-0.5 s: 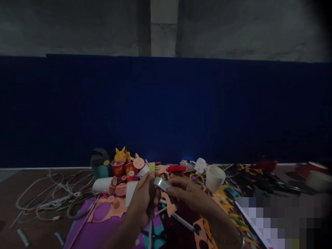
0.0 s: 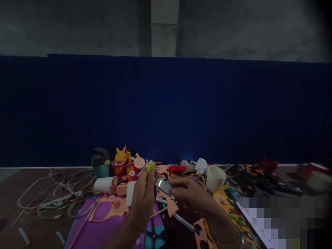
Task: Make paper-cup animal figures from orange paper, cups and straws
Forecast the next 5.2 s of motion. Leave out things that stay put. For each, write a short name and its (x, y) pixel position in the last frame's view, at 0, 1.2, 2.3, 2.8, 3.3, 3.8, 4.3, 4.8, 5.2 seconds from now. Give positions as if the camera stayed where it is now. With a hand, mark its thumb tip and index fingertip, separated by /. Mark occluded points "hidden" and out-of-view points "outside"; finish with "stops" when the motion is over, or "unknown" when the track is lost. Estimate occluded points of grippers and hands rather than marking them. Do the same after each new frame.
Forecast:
right hand: (169, 192)/(162, 189) (167, 192)/(170, 201) (167, 191)/(161, 192) (166, 186)/(167, 195) (164, 192)/(159, 189) (166, 192)/(158, 187) (166, 189)/(163, 193) (164, 197)/(155, 187) (162, 195)/(159, 195)

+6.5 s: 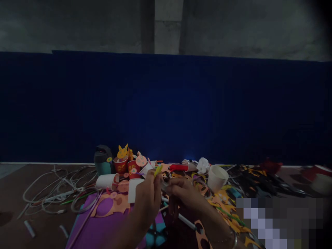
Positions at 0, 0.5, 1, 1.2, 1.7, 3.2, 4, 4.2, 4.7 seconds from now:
bundle of yellow and white straws: (155, 180) (161, 184) (164, 184) (164, 185) (162, 184) (161, 183) (159, 181) (160, 182) (151, 178)
left hand: (159, 177)/(162, 177) (163, 182)/(165, 178) (168, 187)/(167, 179) (166, 185)/(166, 178) (164, 183)/(166, 178) (163, 183)/(164, 176) (162, 180)/(163, 175) (162, 181)/(164, 175) (155, 173)/(158, 173)
right hand: (165, 190)/(165, 196) (167, 193)/(163, 199) (169, 194)/(166, 201) (168, 194)/(166, 200) (166, 192)/(162, 199) (167, 197)/(162, 200) (167, 197)/(160, 198) (167, 197)/(161, 199) (163, 196)/(158, 193)

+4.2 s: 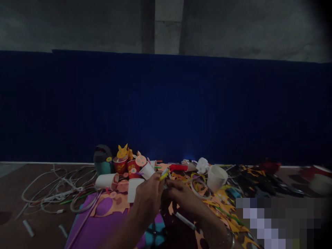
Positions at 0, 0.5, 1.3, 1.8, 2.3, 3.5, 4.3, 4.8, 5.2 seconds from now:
bundle of yellow and white straws: (160, 181) (151, 177) (155, 177) (153, 175) (147, 171) (143, 170) (118, 163) (115, 161) (114, 161)
roll of clear tape: hidden (162, 184) (169, 175) (172, 176) (171, 177) (175, 169) (192, 168) (191, 172) (190, 174)
left hand: (162, 181)/(164, 175) (155, 173)/(158, 173) (164, 176)/(163, 179) (162, 172)/(162, 176) (156, 167)/(157, 170) (152, 166)/(153, 166) (127, 155)/(128, 154) unknown
right hand: (167, 197)/(160, 198) (163, 195)/(158, 192) (169, 185)/(166, 186) (170, 179)/(173, 183) (171, 182)/(172, 186) (175, 172)/(171, 175) (197, 159)/(186, 165) (191, 165)/(191, 175) (189, 170)/(194, 182)

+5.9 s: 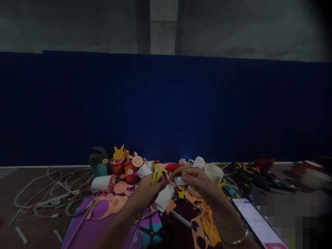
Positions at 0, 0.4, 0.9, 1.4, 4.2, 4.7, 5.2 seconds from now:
bundle of yellow and white straws: (153, 183) (148, 178) (141, 193) (137, 187) hidden (133, 182) (134, 180)
roll of clear tape: (179, 181) (177, 182) (139, 219) (138, 207) hidden (148, 210) (149, 209)
black-handled scissors: (151, 232) (151, 232) (151, 232) hidden (157, 206) (160, 204) (162, 202)
left hand: (168, 179)/(164, 185) (162, 184)/(160, 185) (140, 200)/(143, 203) (140, 191)/(138, 192) unknown
right hand: (181, 177)/(186, 189) (178, 179)/(180, 189) (171, 217)/(173, 222) (159, 245)/(155, 232) (166, 216)/(158, 209) (168, 214)/(161, 208) (172, 211)/(162, 205)

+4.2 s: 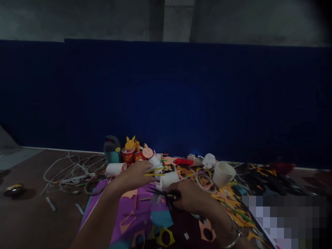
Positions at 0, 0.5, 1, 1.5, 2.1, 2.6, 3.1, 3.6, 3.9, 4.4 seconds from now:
bundle of yellow and white straws: hidden (145, 170) (145, 168) (152, 166) (145, 159) (149, 161) (176, 184) (176, 192) (177, 195) (177, 192)
roll of clear tape: hidden (159, 197) (160, 197) (167, 182) (185, 211) (215, 219) (214, 209) (209, 208) stops
black-handled scissors: (168, 194) (170, 193) (172, 192) (183, 181) (192, 178) (196, 179) (199, 180) (199, 181) (199, 181) (199, 186)
right hand: (176, 204)/(168, 197) (178, 203)/(171, 197) (182, 201)/(172, 194) (181, 193)/(176, 181) (192, 187)/(190, 180) unknown

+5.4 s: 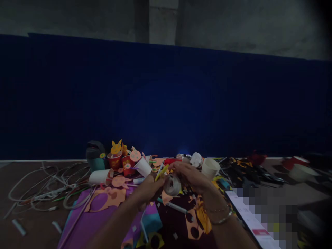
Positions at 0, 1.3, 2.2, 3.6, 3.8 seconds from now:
bundle of yellow and white straws: (158, 177) (151, 172) (147, 171) (158, 181) (156, 181)
roll of clear tape: (172, 185) (166, 169) (163, 171) (168, 176) (166, 175)
left hand: (169, 175)/(165, 181) (161, 172)/(161, 172) (163, 170)/(162, 162) (161, 180)/(168, 172) (159, 180)/(167, 172)
right hand: (174, 166)/(171, 169) (167, 177)/(165, 175) (168, 178)/(163, 170) (170, 170)/(171, 171) (170, 170)/(170, 170)

